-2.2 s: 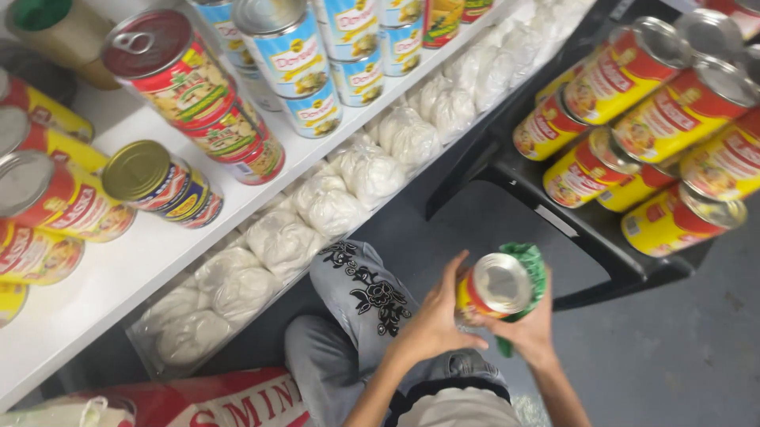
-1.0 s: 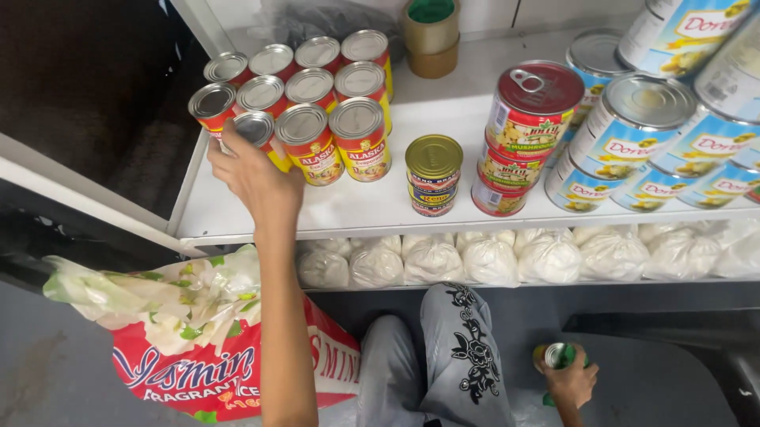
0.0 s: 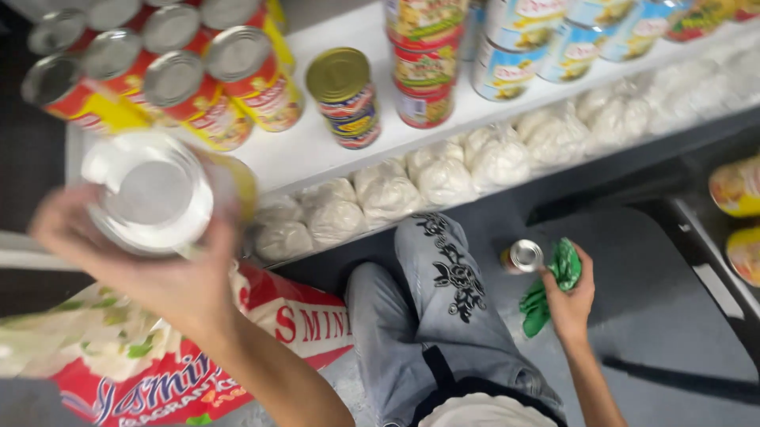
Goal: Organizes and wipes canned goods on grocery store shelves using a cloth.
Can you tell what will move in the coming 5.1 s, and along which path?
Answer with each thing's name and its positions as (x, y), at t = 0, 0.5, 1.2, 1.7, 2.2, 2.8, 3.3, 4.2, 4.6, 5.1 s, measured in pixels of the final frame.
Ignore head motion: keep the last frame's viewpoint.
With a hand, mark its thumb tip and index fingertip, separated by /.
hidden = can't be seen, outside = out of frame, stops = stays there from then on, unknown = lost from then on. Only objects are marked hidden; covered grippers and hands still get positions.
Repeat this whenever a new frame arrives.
green patterned cloth: (551, 285) (561, 318) (558, 259) (553, 260) (561, 258) (533, 254) (492, 262) (566, 307) (546, 295) (562, 315)
red and yellow Alaska milk can: (169, 193) (521, 311) (540, 249) (536, 248) (540, 247) (515, 249) (524, 248) (539, 248) stops
red and yellow Alaska milk can: (197, 101) (197, 101) (197, 101) (197, 101) (197, 101) (184, 77) (293, 174) (552, 292) (539, 281) (538, 289)
red and yellow Alaska milk can: (254, 78) (254, 78) (254, 78) (254, 78) (254, 78) (254, 78) (254, 78) (254, 78) (246, 72) (263, 204)
left hand: (231, 208)/(110, 200) (531, 320)/(513, 266) (488, 298)/(438, 246) (478, 303)/(425, 256) (417, 268)/(345, 234) (219, 88)/(111, 83) (316, 190)/(234, 151) (268, 134)/(189, 81) (274, 99)/(215, 55) (325, 221)/(223, 202)
right hand: (542, 270)/(567, 247) (517, 335)/(558, 266) (535, 257)/(556, 226) (527, 258)/(552, 227) (526, 260)/(557, 225) (514, 259)/(545, 219) (468, 268)/(500, 216) (542, 301)/(580, 277) (525, 288)/(559, 266) (552, 298)/(584, 273)

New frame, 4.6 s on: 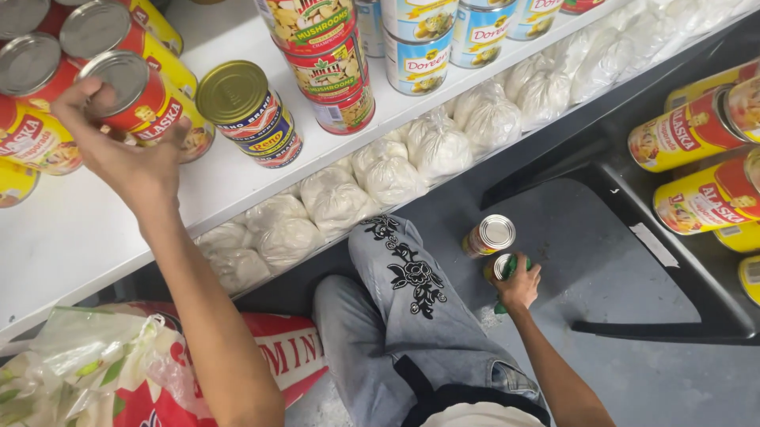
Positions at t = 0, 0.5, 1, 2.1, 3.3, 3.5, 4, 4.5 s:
green patterned cloth: (508, 282) (525, 301) (590, 313) (533, 291) (562, 269) (540, 264) (510, 266) (505, 260)
red and yellow Alaska milk can: (145, 106) (178, 256) (563, 296) (515, 278) stops
red and yellow Alaska milk can: (33, 136) (33, 136) (33, 136) (33, 136) (33, 136) (33, 136) (11, 105) (17, 103)
left hand: (186, 131)/(99, 92) (257, 260)/(121, 267) (554, 318)/(549, 269) (487, 279)/(504, 277) (301, 223)/(271, 206) (105, 135)/(35, 122) (73, 128)/outside (56, 119)/(31, 104)
right hand: (489, 278)/(516, 252) (512, 287)/(538, 257) (555, 330)/(555, 262) (512, 296)/(524, 255) (534, 286)/(564, 241) (527, 265)/(559, 232) (498, 258)/(527, 231) (496, 254)/(523, 221)

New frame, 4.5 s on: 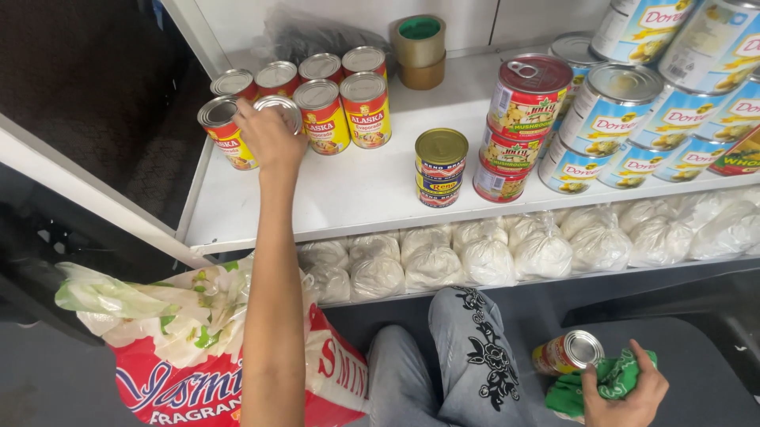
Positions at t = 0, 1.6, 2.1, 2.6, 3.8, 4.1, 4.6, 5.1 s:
green patterned cloth: (600, 382) outside outside outside outside outside outside outside
red and yellow Alaska milk can: (279, 121) outside outside outside outside outside outside hidden
red and yellow Alaska milk can: (228, 133) (218, 153) hidden hidden outside outside outside outside
left hand: (294, 137)/(288, 124) (235, 141)/(219, 129) (260, 230)/(257, 209) unknown
right hand: (590, 373)/(631, 349) outside outside outside outside outside outside outside

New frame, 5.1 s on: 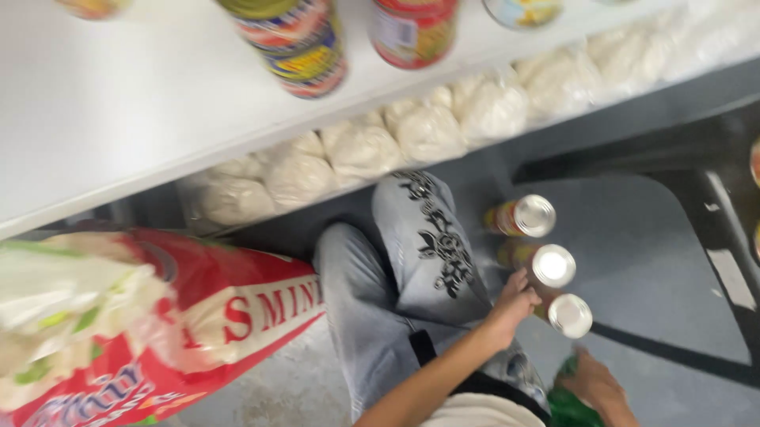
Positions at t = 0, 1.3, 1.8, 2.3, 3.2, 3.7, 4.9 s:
green patterned cloth: (570, 397) (487, 272) (498, 301) (454, 254) (450, 230) (507, 310) (495, 283)
red and yellow Alaska milk can: hidden outside (478, 268) (448, 209) (436, 219) (443, 214) (443, 214)
red and yellow Alaska milk can: outside outside outside outside outside (475, 264) (463, 264)
left hand: (536, 298)/(525, 269) outside (446, 313)/(430, 195) outside (108, 108)/outside (467, 295)/(460, 235) (429, 270)/(421, 257)
right hand: (557, 377)/(579, 337) (504, 266)/(495, 227) (459, 312)/(474, 221) (439, 227)/(460, 188) (445, 233)/(450, 194) (480, 315)/(500, 232) (467, 282)/(470, 241)

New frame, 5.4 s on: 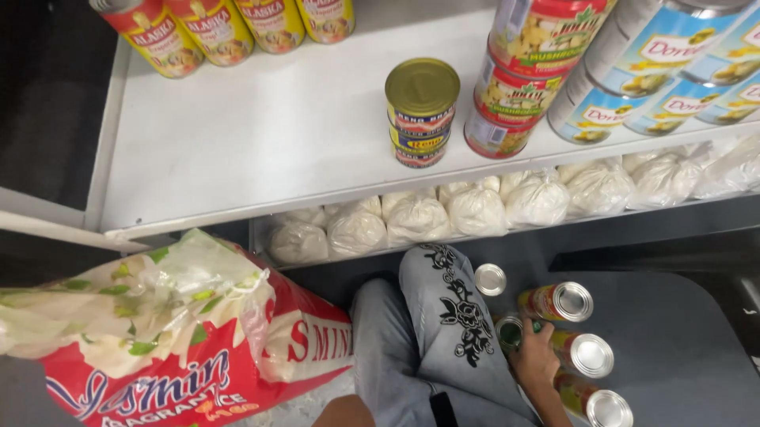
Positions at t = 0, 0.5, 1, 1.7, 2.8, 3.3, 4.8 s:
green patterned cloth: (532, 330) (527, 318) (525, 302) (508, 255) (477, 345) (491, 354) (522, 356)
red and yellow Alaska milk can: (152, 36) (152, 36) (136, 15) (142, 103) (461, 354) (439, 358) (462, 349)
right hand: (517, 346)/(524, 309) (509, 334)/(521, 295) (532, 309)/(560, 268) (533, 261)/(540, 228) (485, 365)/(477, 335) (491, 350)/(484, 323) (483, 407)/(521, 329)

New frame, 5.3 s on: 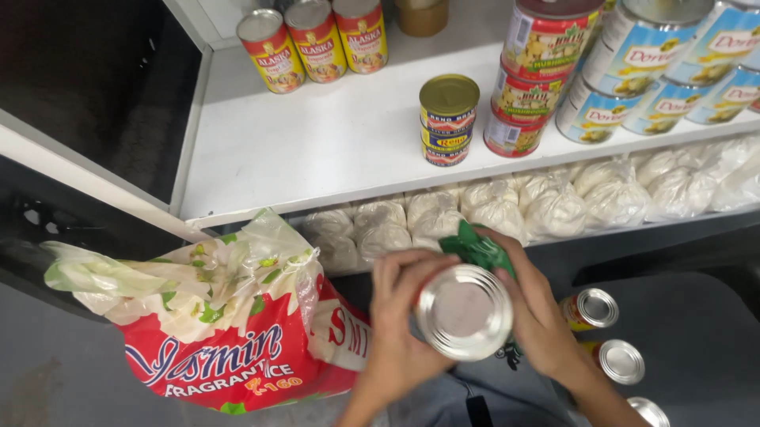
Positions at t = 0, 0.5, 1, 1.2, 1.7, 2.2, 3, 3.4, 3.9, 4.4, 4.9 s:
green patterned cloth: (477, 251) (289, 152) (275, 138) (277, 126) (294, 129) (351, 194) (510, 281) (519, 288) (574, 319) (508, 333) (534, 306)
red and yellow Alaska milk can: (462, 311) (243, 105) (226, 89) (228, 80) (229, 71) (228, 78) stops
red and yellow Alaska milk can: (272, 51) (272, 51) (272, 51) (272, 51) (272, 51) (272, 51) (390, 220) (503, 337) (517, 340) (494, 351) (497, 338)
left hand: (482, 329)/(446, 259) (257, 119)/(220, 94) (242, 99)/(203, 79) (245, 92)/(207, 71) (262, 89)/(196, 68) (312, 79)/(249, 2) (415, 267)/(380, 164) (553, 366)/(490, 296) (542, 355)/(487, 298) (523, 359)/(487, 305) (537, 380)/(492, 309)
right hand: (497, 270)/(475, 232) (284, 162)/(273, 111) (265, 148)/(251, 92) (271, 142)/(255, 86) (288, 146)/(261, 98) (368, 218)/(337, 165) (526, 265)/(531, 235) (538, 308)/(512, 301) (562, 322)/(564, 304) (510, 359)/(507, 327) (542, 330)/(534, 298)

